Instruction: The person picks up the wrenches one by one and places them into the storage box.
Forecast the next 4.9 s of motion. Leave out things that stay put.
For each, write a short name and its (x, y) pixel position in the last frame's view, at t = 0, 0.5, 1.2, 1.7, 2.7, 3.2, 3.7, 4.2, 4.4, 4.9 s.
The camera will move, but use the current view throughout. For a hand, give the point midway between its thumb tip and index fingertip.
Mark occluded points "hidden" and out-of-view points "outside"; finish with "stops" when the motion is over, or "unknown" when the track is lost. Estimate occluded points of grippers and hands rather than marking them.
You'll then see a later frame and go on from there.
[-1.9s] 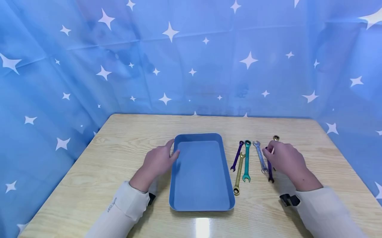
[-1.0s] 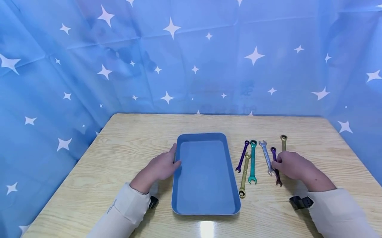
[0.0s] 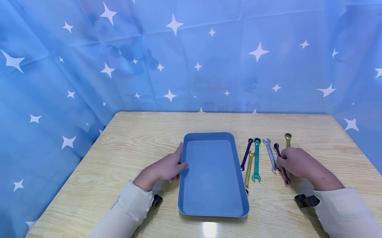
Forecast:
purple ratchet wrench: (282, 164) (275, 157) (267, 157) (260, 160) (243, 169) (239, 173) (233, 173) (229, 177) (228, 179) (228, 180)
right hand: (285, 163) (279, 157) (267, 153) (261, 156) (246, 166) (245, 172) (237, 170) (233, 174) stops

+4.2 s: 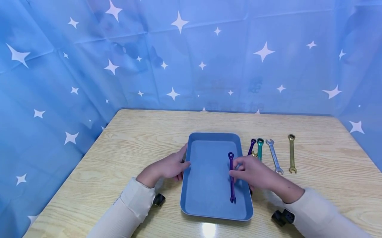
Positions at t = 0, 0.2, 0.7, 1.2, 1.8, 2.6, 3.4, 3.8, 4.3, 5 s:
right hand: (236, 174) (236, 175) (235, 177) (235, 178) (235, 179) (242, 169) (267, 156) (275, 154) (284, 155) (294, 160)

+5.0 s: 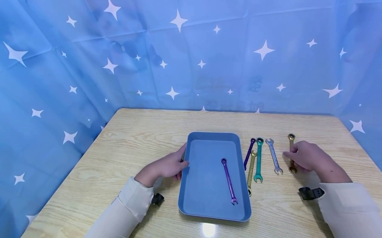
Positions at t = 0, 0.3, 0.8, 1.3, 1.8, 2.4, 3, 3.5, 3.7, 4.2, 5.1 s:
gold ratchet wrench: (292, 153) (292, 153) (292, 153) (292, 156) (292, 156) (293, 155) (293, 155) (294, 155) (290, 151) (281, 148) (268, 150)
right hand: (293, 160) (296, 160) (298, 161) (297, 162) (297, 162) (296, 160) (297, 161) (298, 159) (296, 154) (282, 150) (270, 150)

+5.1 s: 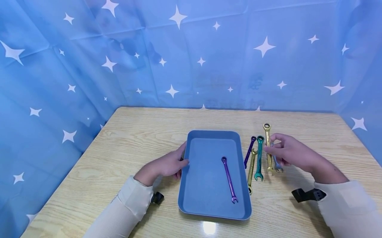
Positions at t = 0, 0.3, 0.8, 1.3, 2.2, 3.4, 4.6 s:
gold ratchet wrench: (269, 149) (262, 152) (254, 158) (246, 162) (235, 167) (232, 169) (230, 172)
right hand: (271, 148) (264, 151) (255, 154) (248, 160) (239, 164) (234, 165) (234, 171)

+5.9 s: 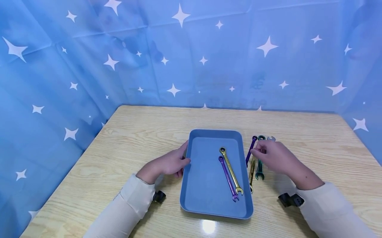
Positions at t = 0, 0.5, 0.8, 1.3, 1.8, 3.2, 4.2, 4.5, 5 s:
silver open-end wrench: (276, 154) (276, 154) (276, 154) (275, 154) (276, 156) (281, 156) (269, 145) (265, 145) (255, 150)
right hand: (261, 155) (273, 154) (278, 155) (281, 159) (281, 163) (284, 161) (272, 149) (267, 147) (257, 149)

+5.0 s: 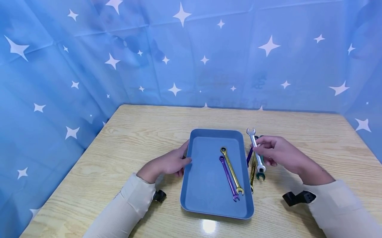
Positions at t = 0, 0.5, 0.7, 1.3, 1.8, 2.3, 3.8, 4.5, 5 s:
silver open-end wrench: (256, 150) (246, 157) (242, 160) (229, 169) (226, 172) (225, 175) (221, 176) stops
right hand: (258, 149) (252, 158) (248, 162) (234, 169) (230, 172) (228, 174) (226, 174) (250, 156) (264, 150)

